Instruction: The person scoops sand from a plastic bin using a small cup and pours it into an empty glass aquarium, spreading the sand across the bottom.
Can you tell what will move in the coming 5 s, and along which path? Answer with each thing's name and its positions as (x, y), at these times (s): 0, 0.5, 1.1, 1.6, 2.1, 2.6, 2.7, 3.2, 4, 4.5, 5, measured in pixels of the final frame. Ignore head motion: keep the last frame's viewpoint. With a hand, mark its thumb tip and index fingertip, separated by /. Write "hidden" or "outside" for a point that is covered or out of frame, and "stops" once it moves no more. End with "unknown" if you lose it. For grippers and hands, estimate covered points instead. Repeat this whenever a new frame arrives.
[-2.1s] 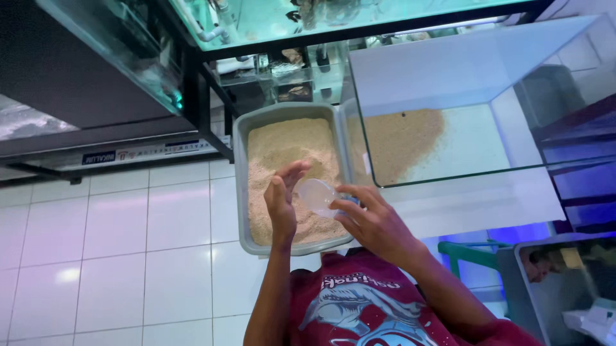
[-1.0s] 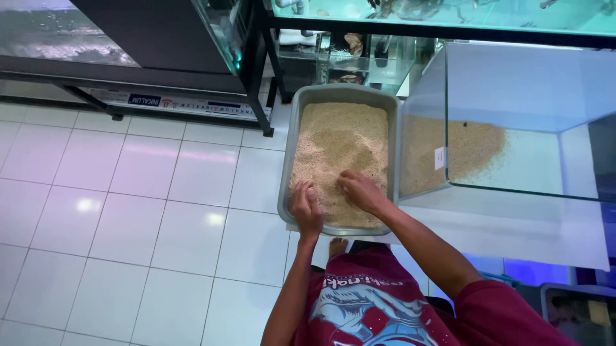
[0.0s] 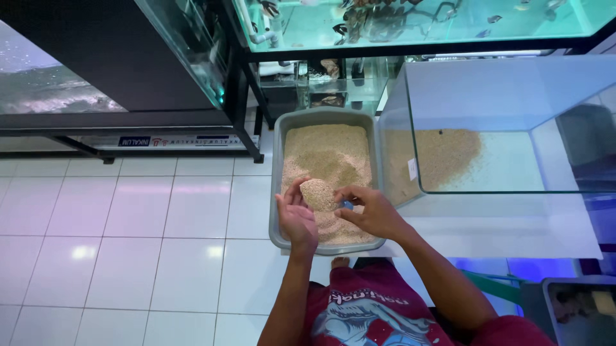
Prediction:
small clear plastic scoop with blue handle: (321, 196) (356, 153) (497, 105) (474, 122) (454, 123) (461, 118) (458, 123) (467, 115) (475, 109) (476, 119) (480, 123)
left hand: (274, 194)/(298, 177) (316, 139)/(339, 123) (438, 65)/(460, 62) (454, 68)/(458, 77) (459, 68)/(460, 77) (468, 80)/(466, 88) (469, 81)/(469, 90) (475, 98)/(479, 100) (478, 102)/(478, 104) (476, 106)/(478, 108) (475, 108)/(477, 110)
right hand: (335, 213)/(337, 200) (370, 174)/(374, 159) (512, 129)/(519, 115) (485, 136)/(487, 126) (470, 133)/(469, 126) (475, 126)/(470, 120) (474, 133)/(472, 129) (481, 126)/(478, 121) (490, 119)/(486, 114) (492, 126)/(488, 121) (499, 129)/(492, 124)

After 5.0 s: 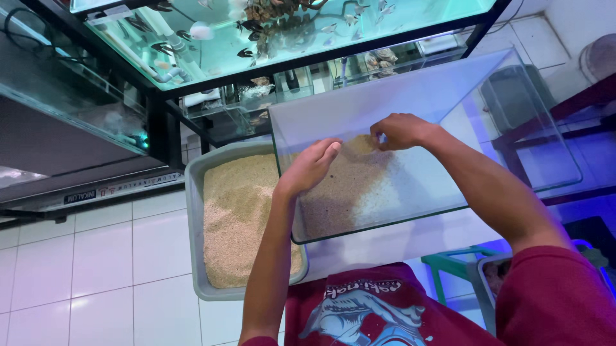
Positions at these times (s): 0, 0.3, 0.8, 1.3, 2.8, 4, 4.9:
small clear plastic scoop with blue handle: (365, 144) (369, 143) (369, 137) (380, 130) (392, 132) (402, 139) (406, 139)
left hand: (335, 146)/(345, 142) (336, 147)/(346, 144) (338, 152)/(347, 149) (339, 154)/(348, 149) (344, 161)/(349, 157) stops
right hand: (381, 148)/(377, 142) (385, 147)/(381, 142) (387, 145)/(385, 140) (395, 141)/(394, 133) (403, 142)/(404, 135) (407, 142)/(406, 136) (411, 133)/(408, 126)

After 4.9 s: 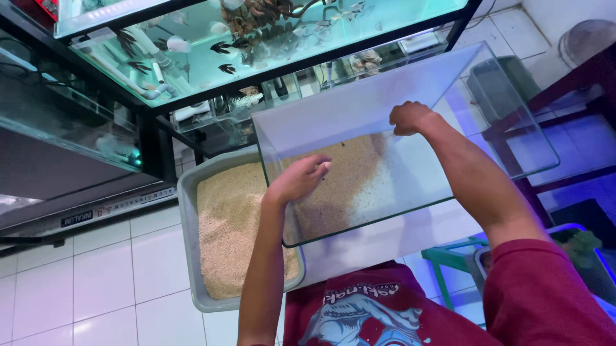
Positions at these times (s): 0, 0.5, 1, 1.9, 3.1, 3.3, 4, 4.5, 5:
small clear plastic scoop with blue handle: (393, 136) (381, 142) (350, 168) (257, 265) (249, 266) (244, 265) (210, 266) (238, 238) (333, 164)
left hand: (329, 164)/(334, 161) (327, 162)/(334, 156) (319, 149)/(331, 140) (189, 291)/(199, 272) (212, 289)/(207, 272) (210, 292)/(207, 273) (166, 279)/(190, 248) (195, 224)/(222, 197) (294, 131)/(329, 123)
right hand: (396, 129)/(393, 123) (382, 130)/(383, 129) (365, 168)/(358, 151) (269, 279)/(258, 256) (261, 273)/(253, 260) (257, 273)/(251, 259) (225, 281)/(219, 253) (254, 257)/(249, 224) (355, 181)/(355, 167)

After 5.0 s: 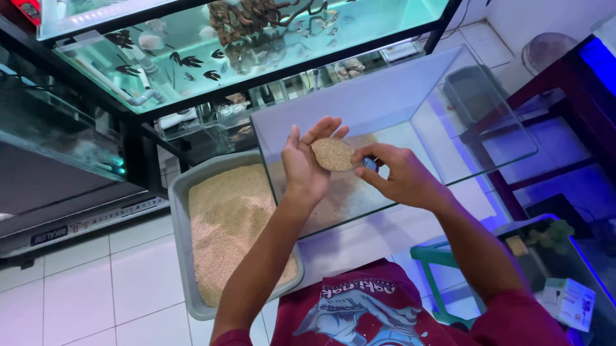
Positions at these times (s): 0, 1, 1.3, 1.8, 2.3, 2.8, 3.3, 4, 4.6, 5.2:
small clear plastic scoop with blue handle: (336, 155) (369, 132) (378, 132) (386, 131) (385, 132) (377, 135) (373, 137) (391, 139) (373, 162) (376, 161)
left hand: (293, 127)/(328, 118) (362, 113)/(353, 122) (359, 132)/(348, 140) (360, 134)/(344, 144) (358, 132)/(343, 141) (356, 132)/(340, 138) (354, 131)/(341, 140) (354, 135)/(340, 142) stops
right hand: (357, 170)/(356, 157) (386, 140)/(387, 136) (393, 139)/(394, 137) (400, 136)/(400, 135) (398, 136)/(398, 135) (392, 141)/(391, 140) (386, 142)/(387, 141) (399, 143)/(399, 140) (389, 168)/(386, 166) (389, 164)/(387, 161)

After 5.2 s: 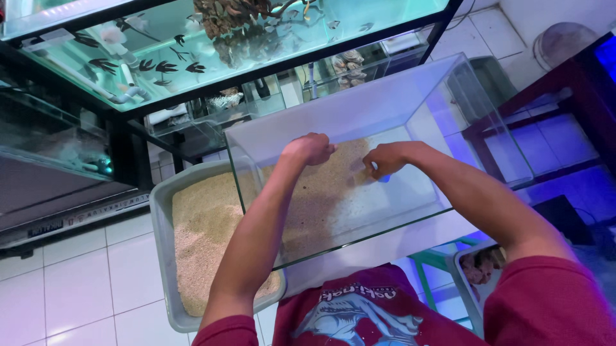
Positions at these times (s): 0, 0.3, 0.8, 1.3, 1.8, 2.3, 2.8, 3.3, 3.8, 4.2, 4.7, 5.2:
small clear plastic scoop with blue handle: (363, 173) (358, 174) (362, 172) (358, 169) (353, 168) (354, 167) (350, 162) (286, 220) (199, 296) (214, 272) (183, 296) (217, 280)
left hand: (337, 150)/(322, 154) (338, 151)/(323, 153) (338, 152)/(323, 153) (337, 152)/(323, 154) (337, 152)/(322, 153) (344, 140)/(328, 154) (354, 137)/(357, 144) (250, 196)/(289, 182) (155, 277)/(198, 259) (157, 315)/(167, 294) (149, 333)/(149, 308) (161, 324)/(160, 301)
right hand: (375, 177)/(375, 173) (371, 175)/(372, 174) (371, 172)/(373, 170) (365, 168)/(369, 166) (356, 165)/(359, 164) (354, 148)/(354, 157) (355, 170)/(346, 143) (299, 241)/(298, 208) (214, 309)/(206, 285) (225, 279)/(212, 265) (195, 287)/(182, 290) (226, 278)/(223, 274)

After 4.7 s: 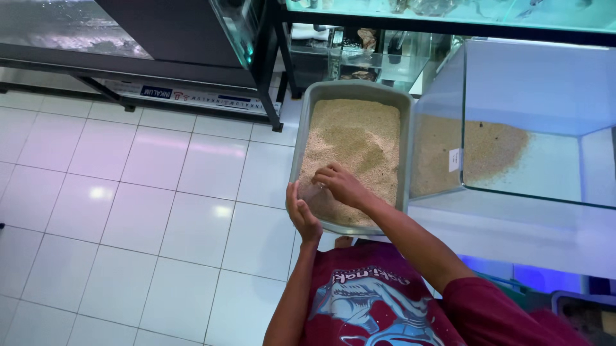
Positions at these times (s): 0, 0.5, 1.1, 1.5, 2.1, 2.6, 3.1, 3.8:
small clear plastic scoop with blue handle: (312, 189) (342, 192) (346, 187) (349, 165) (470, 135) (590, 129) (511, 164) (438, 185)
left hand: (296, 200)/(295, 181) (304, 198)/(304, 181) (297, 188)/(303, 172) (302, 156)/(329, 137) (420, 105)/(461, 90) (563, 89)/(568, 99) (552, 108)/(543, 114) (538, 101)/(536, 102)
right hand: (324, 187)/(315, 183) (353, 193)/(349, 190) (358, 180)/(351, 182) (369, 153)/(358, 157) (508, 132)/(484, 128) outside/(601, 121) (524, 157)/(522, 160) (434, 175)/(431, 176)

